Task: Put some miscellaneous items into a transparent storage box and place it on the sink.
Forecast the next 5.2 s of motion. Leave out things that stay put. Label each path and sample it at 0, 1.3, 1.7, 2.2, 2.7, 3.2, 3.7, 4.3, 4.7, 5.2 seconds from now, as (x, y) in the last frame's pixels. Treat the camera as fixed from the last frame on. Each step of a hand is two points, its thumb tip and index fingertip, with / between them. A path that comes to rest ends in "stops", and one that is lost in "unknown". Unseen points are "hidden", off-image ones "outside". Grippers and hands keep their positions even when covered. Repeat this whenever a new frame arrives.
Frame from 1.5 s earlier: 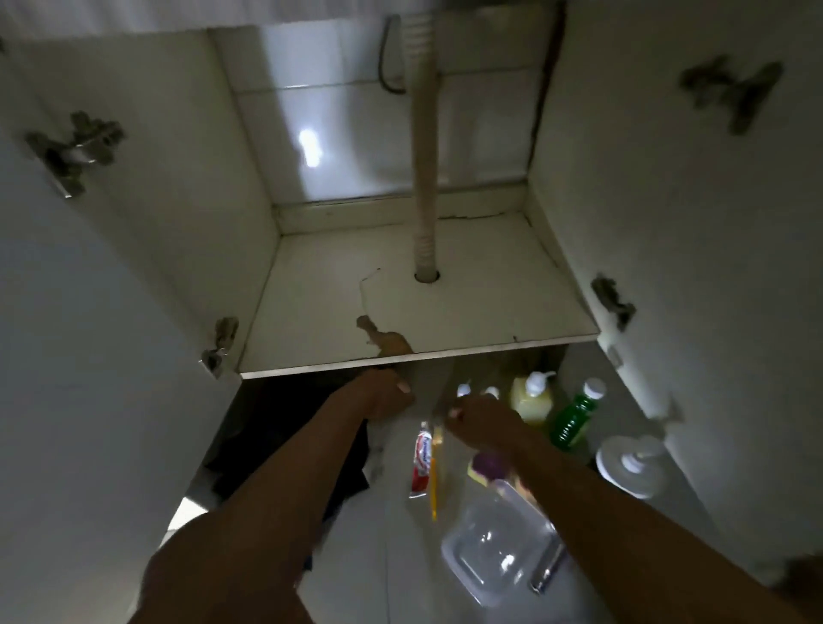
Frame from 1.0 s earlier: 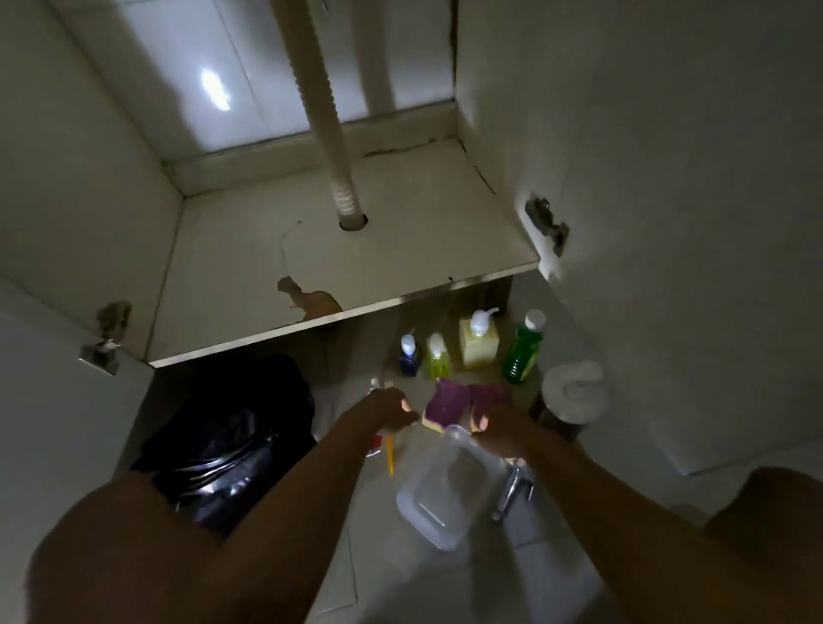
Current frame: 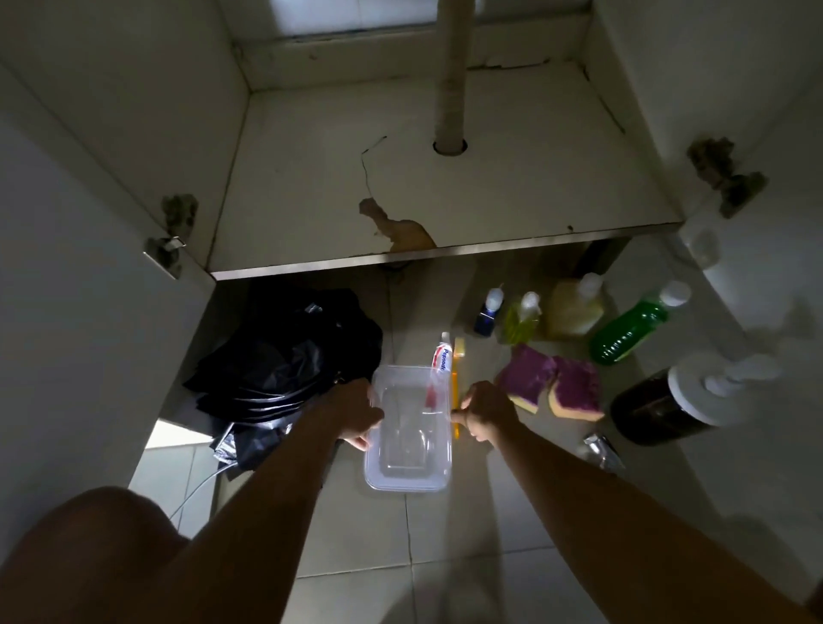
clear plastic storage box: (409, 428) (422, 458) (459, 430) (457, 430) (460, 420) (473, 417) (479, 418) (480, 432) (460, 318) hidden
red and white toothpaste tube: (438, 369) (454, 376) (487, 410) (487, 422) stops
yellow toothbrush: (457, 383) (457, 383) (457, 383) (500, 393) (501, 392) outside stops
chrome sprayer head: (601, 454) (601, 454) (601, 454) (601, 454) (601, 454) (601, 454) (578, 458) outside stops
left hand: (379, 417)/(376, 410) (388, 444)/(384, 444) (429, 421)/(420, 422) (423, 421)/(420, 425) (427, 412)/(425, 415) (437, 407)/(436, 412) (441, 405)/(440, 408) (437, 409)/(443, 407) (407, 310)/(405, 326) unknown
right hand: (444, 418)/(463, 409) (445, 391)/(467, 375) (485, 426)/(493, 404) (500, 410)/(511, 405) (496, 415)/(507, 410) (540, 421)/(560, 409) (547, 443)/(563, 431) (487, 398)/(500, 385) (516, 338)/(503, 325) unknown

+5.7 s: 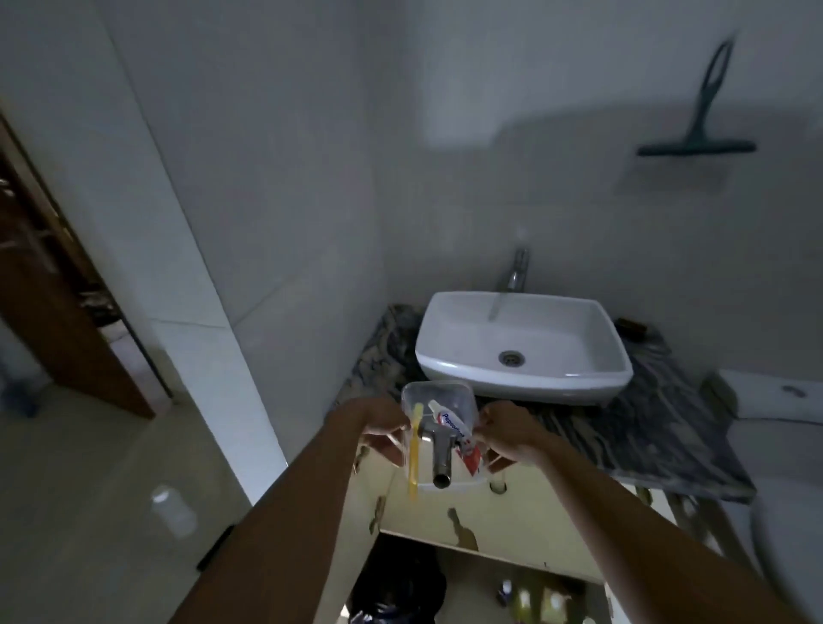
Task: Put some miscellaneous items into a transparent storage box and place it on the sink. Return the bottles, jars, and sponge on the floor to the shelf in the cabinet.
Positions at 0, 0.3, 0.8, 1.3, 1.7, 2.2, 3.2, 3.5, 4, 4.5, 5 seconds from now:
clear plastic storage box: (441, 431) (398, 359) (364, 337) (378, 345) (377, 334) (375, 325) (381, 338) (381, 338) hidden hidden hidden
left hand: (405, 428)/(411, 438) (366, 355)/(365, 366) (349, 336)/(351, 346) (360, 344)/(355, 343) (366, 339)/(367, 340) (360, 330)/(367, 333) (460, 438)/(467, 441) (543, 517)/(553, 521) (562, 597)/(573, 592) outside outside
right hand: (475, 432)/(476, 441) (430, 352)/(429, 351) (377, 347)/(381, 347) (385, 357)/(408, 366) (387, 354)/(393, 358) (373, 346)/(382, 348) (534, 477)/(527, 473) (620, 597)/(608, 584) outside outside outside

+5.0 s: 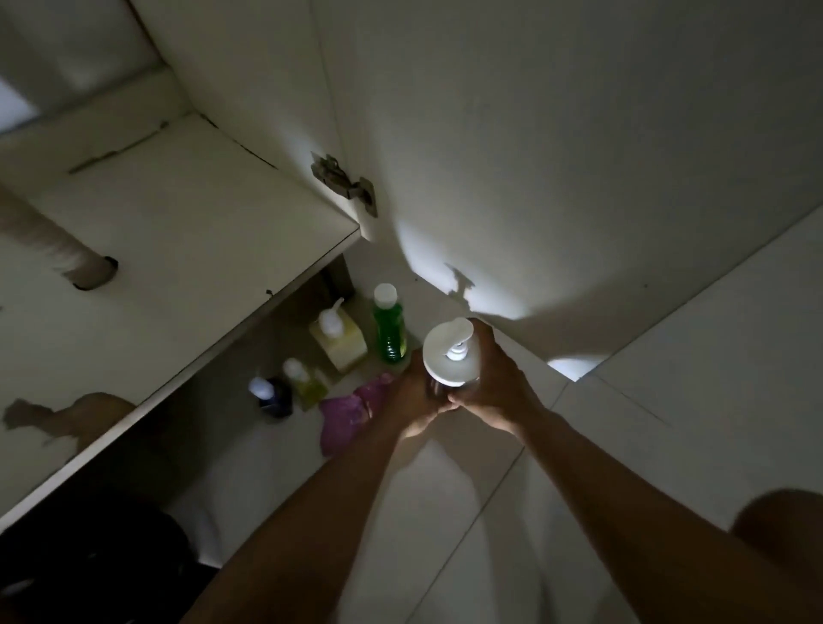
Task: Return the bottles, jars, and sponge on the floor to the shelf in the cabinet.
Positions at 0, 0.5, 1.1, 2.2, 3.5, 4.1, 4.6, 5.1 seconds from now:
large dark pump bottle with white lid: (451, 360) (369, 343) (202, 177) (179, 96) (179, 89) stops
square pale yellow pump bottle: (338, 338) (338, 338) (338, 338) (338, 338) (338, 338) (343, 336) (345, 333) (253, 224)
green dish soap bottle: (390, 327) (390, 327) (390, 327) (390, 327) (390, 327) (391, 329) (393, 321) (335, 202)
left hand: (456, 406)/(448, 357) (404, 387)/(341, 316) (220, 203)/(156, 167) (172, 112)/(145, 105) (333, 318)/(312, 284) (343, 356)/(322, 315) (350, 343)/(328, 317) (263, 210)/(223, 170)
right hand: (444, 396)/(461, 322) (386, 372)/(351, 270) (173, 180)/(183, 90) (174, 100)/(155, 31) (373, 302)/(367, 246) (378, 341)/(388, 292) (372, 315)/(390, 276) (279, 174)/(317, 110)

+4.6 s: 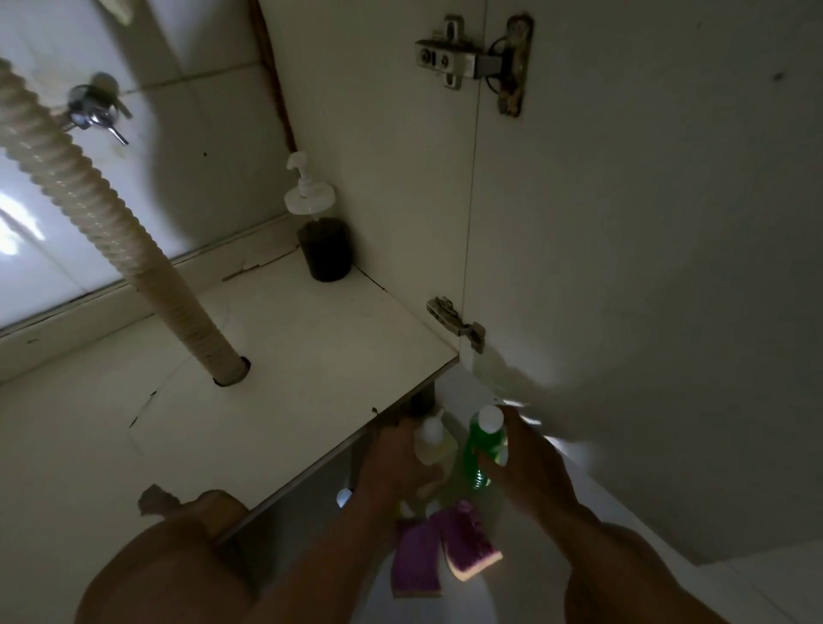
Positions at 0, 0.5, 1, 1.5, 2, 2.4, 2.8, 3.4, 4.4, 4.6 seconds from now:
square pale yellow pump bottle: (433, 455) (394, 366) (335, 287) (345, 276) (347, 267) stops
green dish soap bottle: (482, 450) (461, 354) (395, 291) (377, 271) (374, 269) (374, 270) (376, 284) stops
left hand: (441, 471)/(420, 437) (412, 364)/(375, 319) (344, 278)/(309, 254) (346, 268)/(320, 247) (354, 262)/(328, 241) (340, 268)/(326, 241) (312, 258)/(293, 237) (196, 254)/(183, 226) (279, 380)/(251, 340) (361, 336)/(331, 303)
right hand: (471, 449)/(488, 410) (436, 344)/(465, 287) (363, 269)/(394, 229) (352, 258)/(377, 227) (350, 254)/(378, 226) (366, 255)/(376, 221) (389, 258)/(398, 234) (328, 307)/(335, 304) (422, 373)/(422, 348) (481, 347)/(483, 315)

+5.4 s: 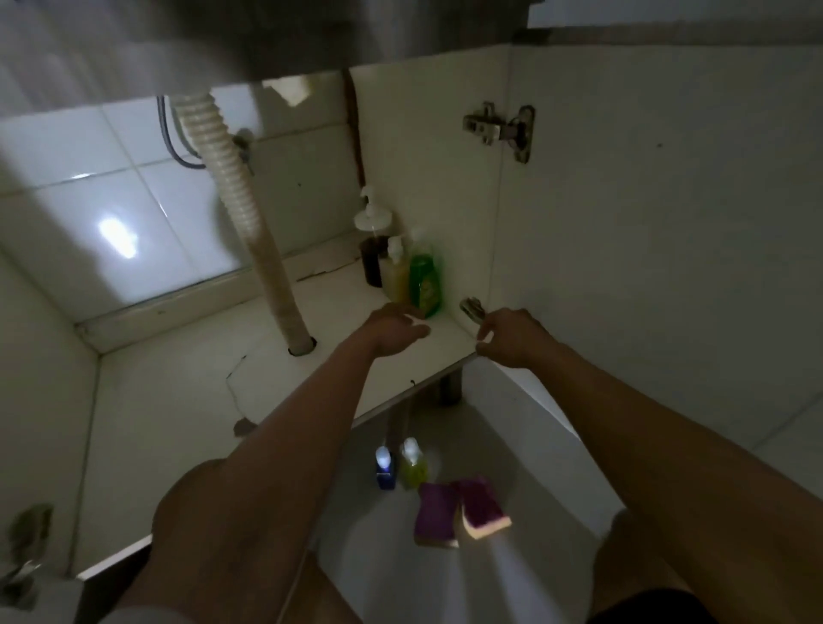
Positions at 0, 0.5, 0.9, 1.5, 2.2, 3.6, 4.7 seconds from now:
small blue pump bottle: (385, 470) (385, 470) (387, 468) (433, 422) (413, 319) (430, 304) (434, 296)
small yellow-green pump bottle: (413, 464) (413, 464) (414, 464) (465, 410) (444, 328) (449, 318) (450, 305)
purple and yellow sponge: (437, 515) (437, 515) (437, 515) (437, 515) (437, 515) (437, 515) (439, 495)
left hand: (433, 329)/(424, 319) (392, 490)/(372, 485) (393, 483)/(391, 453) (441, 438)/(429, 416) (427, 320)/(407, 307) (423, 327)/(417, 316) (454, 519)/(421, 486)
right hand: (476, 350)/(482, 342) (439, 474)/(440, 436) (417, 476)/(418, 439) (447, 422)/(468, 397) (431, 334)/(454, 319) (436, 329)/(459, 320) (460, 535)/(498, 482)

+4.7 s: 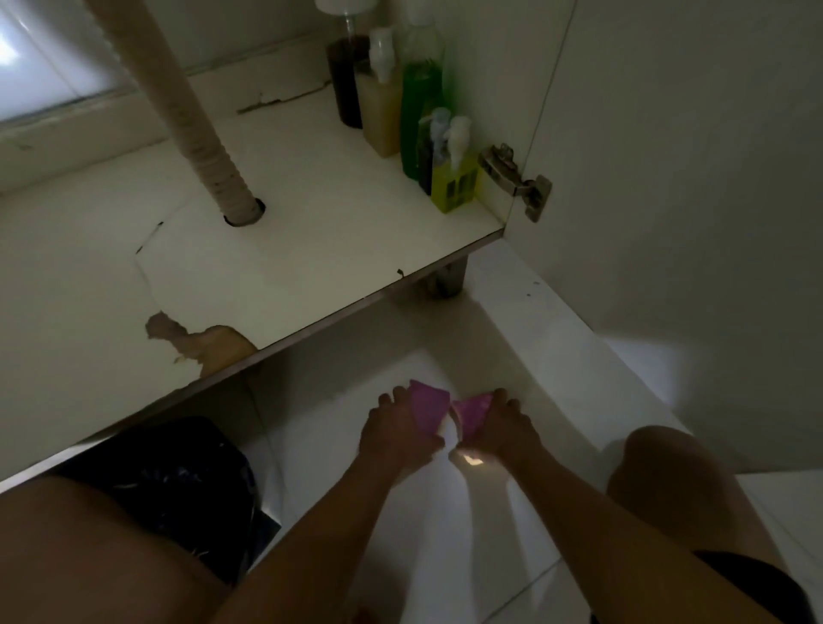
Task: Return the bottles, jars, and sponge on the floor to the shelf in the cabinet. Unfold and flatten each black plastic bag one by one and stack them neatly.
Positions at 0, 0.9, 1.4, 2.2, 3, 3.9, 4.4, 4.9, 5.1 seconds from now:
purple and yellow sponge: (427, 407) (331, 221) (318, 228) (337, 219) stops
purple and yellow sponge: (472, 422) (335, 177) (323, 201) (332, 195) stops
bundle of black plastic bags: (180, 495) (180, 495) (180, 495) (180, 495) (180, 495) (215, 537) (224, 542) (182, 557) (176, 559)
left hand: (443, 438)/(406, 395) (352, 221)/(288, 169) (345, 225)/(275, 171) (313, 237)/(255, 181) (140, 574)/(127, 549) outside outside outside outside
right hand: (449, 452)/(499, 393) (344, 207)/(329, 151) (333, 221)/(325, 188) (400, 157)/(358, 144) (274, 493)/(256, 483) (235, 621)/(229, 607) outside outside/(186, 585) outside/(189, 598)

